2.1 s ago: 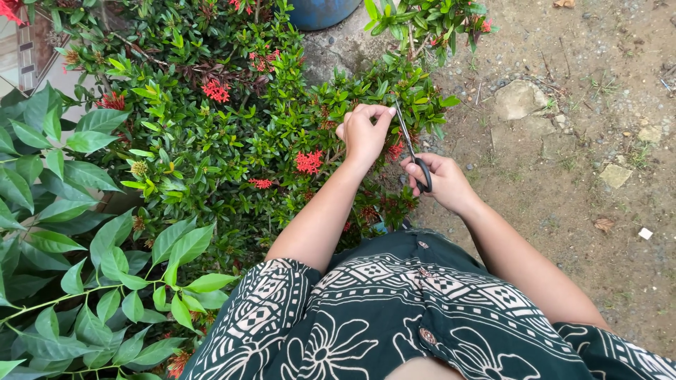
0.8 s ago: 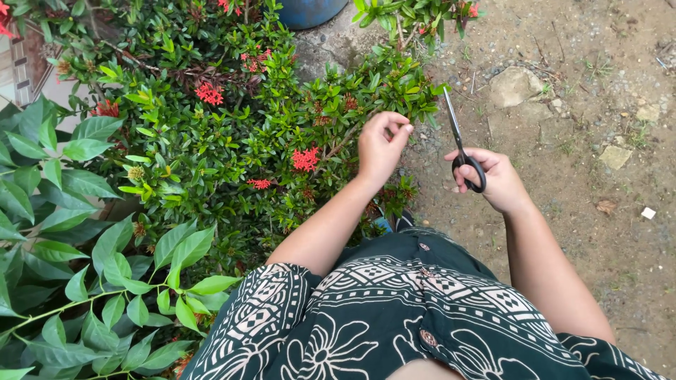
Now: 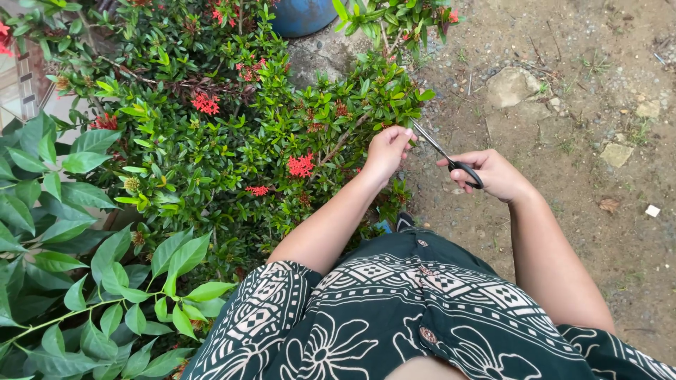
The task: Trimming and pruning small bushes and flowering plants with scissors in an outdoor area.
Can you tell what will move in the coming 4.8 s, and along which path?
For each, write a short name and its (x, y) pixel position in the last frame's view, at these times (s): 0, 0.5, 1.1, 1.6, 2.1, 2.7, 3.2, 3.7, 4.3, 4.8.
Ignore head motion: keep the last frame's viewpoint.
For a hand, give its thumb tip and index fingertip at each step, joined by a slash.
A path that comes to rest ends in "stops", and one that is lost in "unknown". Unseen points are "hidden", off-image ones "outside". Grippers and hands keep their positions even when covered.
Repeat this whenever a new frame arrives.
black-handled scissors: (448, 158) (445, 159) (463, 131) (439, 138) (424, 133) (423, 134) (422, 134) (414, 127) (417, 126) (411, 122)
left hand: (411, 132)/(416, 140) (405, 134)/(408, 141) (401, 104)/(374, 106) (384, 82)/(374, 83) (388, 81)/(377, 79) (381, 86)/(376, 88) (378, 88)/(374, 90) (376, 90)/(371, 91) (341, 59)/(313, 58) (343, 67)/(342, 56)
right hand: (450, 175)/(439, 164) (447, 176)/(436, 166) (461, 154)/(453, 138) (440, 159)/(429, 148) (425, 146)/(414, 144) (423, 149)/(412, 145) (423, 149)/(413, 146) (414, 143)/(405, 139) (417, 147)/(408, 137) (409, 150)/(405, 135)

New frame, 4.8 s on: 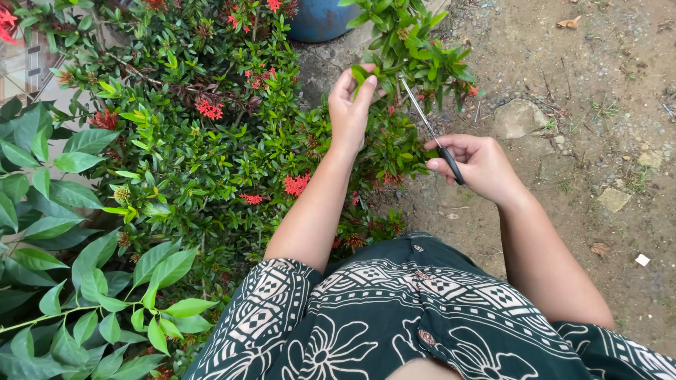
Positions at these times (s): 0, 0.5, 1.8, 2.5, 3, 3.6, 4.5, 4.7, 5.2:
black-handled scissors: (435, 138) (425, 133) (429, 105) (435, 100) (433, 97) (432, 95) (439, 83) (444, 81) (436, 107)
left hand: (372, 77)/(372, 67) (369, 82)/(371, 80) (365, 83)/(367, 78) (374, 85)/(376, 81) (375, 85)/(377, 78) (381, 87)/(380, 80) (375, 73)/(374, 74) (383, 48)/(374, 42) (374, 41)/(378, 47)
right hand: (430, 166)/(427, 151) (417, 156)/(426, 141) (421, 138)/(443, 114) (447, 126)/(448, 103) (425, 134)/(450, 100) (451, 122)/(452, 103) (428, 115)/(453, 92) (430, 114)/(454, 101) (424, 131)/(435, 121)

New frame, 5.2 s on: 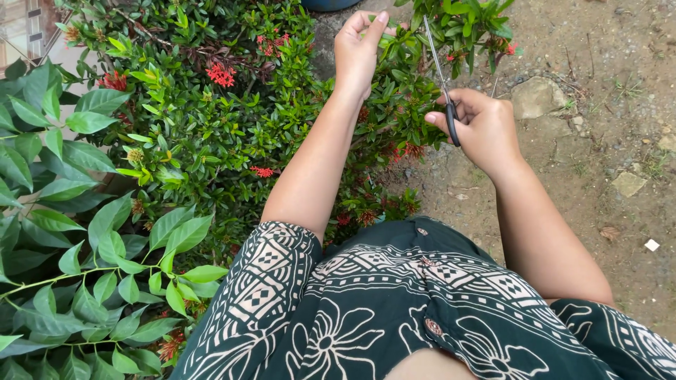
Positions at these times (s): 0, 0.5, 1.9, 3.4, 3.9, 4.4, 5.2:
black-handled scissors: (445, 91) (434, 131) (402, 118) (399, 129) (403, 123) (404, 111) (416, 110)
left hand: (384, 16)/(388, 23) (369, 81)/(370, 81) (382, 91)/(383, 96) (385, 85)/(390, 90) (377, 82)/(382, 85) (379, 81)/(381, 83) (394, 80)/(392, 78)
right hand: (430, 115)/(443, 106) (427, 150)/(421, 143) (396, 133)/(394, 129) (393, 149)/(391, 140) (399, 138)/(398, 134) (399, 127)/(398, 125) (410, 130)/(407, 123)

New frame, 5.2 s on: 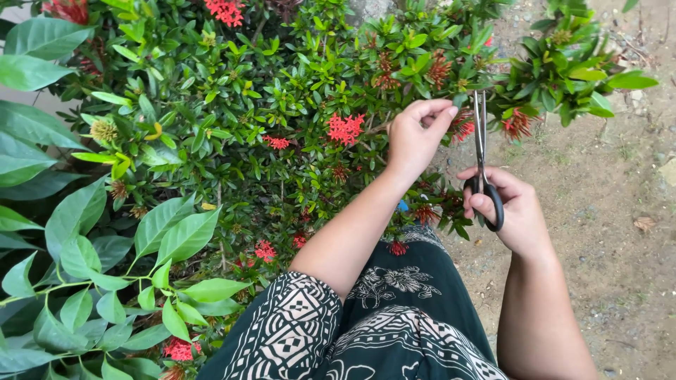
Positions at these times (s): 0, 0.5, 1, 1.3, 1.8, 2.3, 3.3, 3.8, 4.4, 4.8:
black-handled scissors: (481, 167) (435, 156) (375, 161) (361, 150) (354, 153) (360, 147) (330, 150) (331, 148) (330, 145) (344, 137)
left hand: (453, 110)/(450, 103) (357, 113)/(345, 102) (294, 113)/(285, 111) (250, 136)/(244, 133) (157, 188)/(163, 125) (285, 152)/(283, 160) (294, 146)/(290, 147) stops
right hand: (470, 198)/(462, 176) (426, 185)/(423, 156) (375, 184)/(367, 163) (361, 179)/(353, 155) (355, 183)/(345, 157) (364, 182)/(356, 142) (348, 176)/(334, 144) (347, 174)/(335, 146) (348, 170)/(333, 141) (346, 167)/(346, 135)

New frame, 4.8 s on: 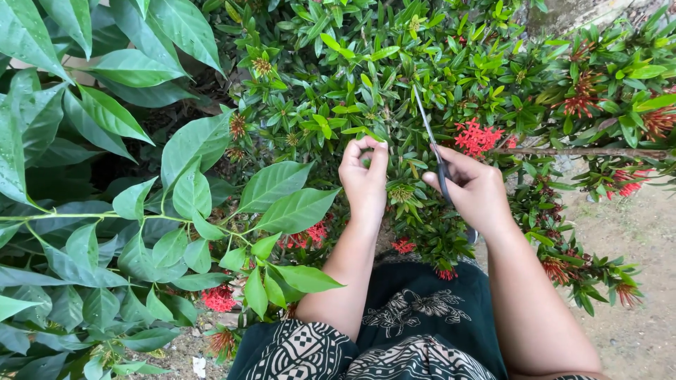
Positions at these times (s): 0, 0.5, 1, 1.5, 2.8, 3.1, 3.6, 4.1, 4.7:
black-handled scissors: (434, 148) (425, 155) (426, 156) (447, 151) (427, 131) (425, 144) (427, 138) (416, 129) (441, 141)
right hand: (428, 178)/(436, 147) (422, 186)/(430, 161) (420, 179)/(423, 156) (434, 175)/(436, 144) (412, 151)/(418, 135) (422, 168)/(420, 161) (428, 160)/(425, 158) (410, 147)/(412, 147) (432, 173)/(442, 151)

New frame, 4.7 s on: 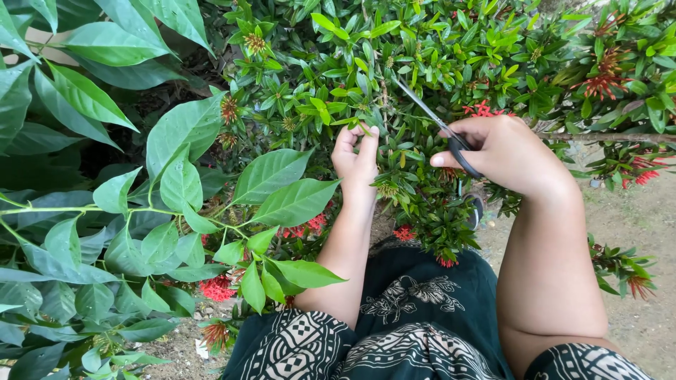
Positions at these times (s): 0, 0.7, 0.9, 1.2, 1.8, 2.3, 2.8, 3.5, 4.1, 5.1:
black-handled scissors: (445, 129) (442, 168) (435, 162) (438, 165) (428, 165) (431, 159) (435, 168) (430, 178) (427, 173) (430, 170)
right hand: (436, 162)/(445, 139) (471, 191)/(432, 191) (456, 171)/(423, 181) (446, 179)/(425, 180) (430, 184)/(416, 182) (432, 183)/(423, 173) (437, 199)/(425, 179) (419, 200)/(420, 177) (419, 187)/(421, 163) (481, 158)/(426, 196)

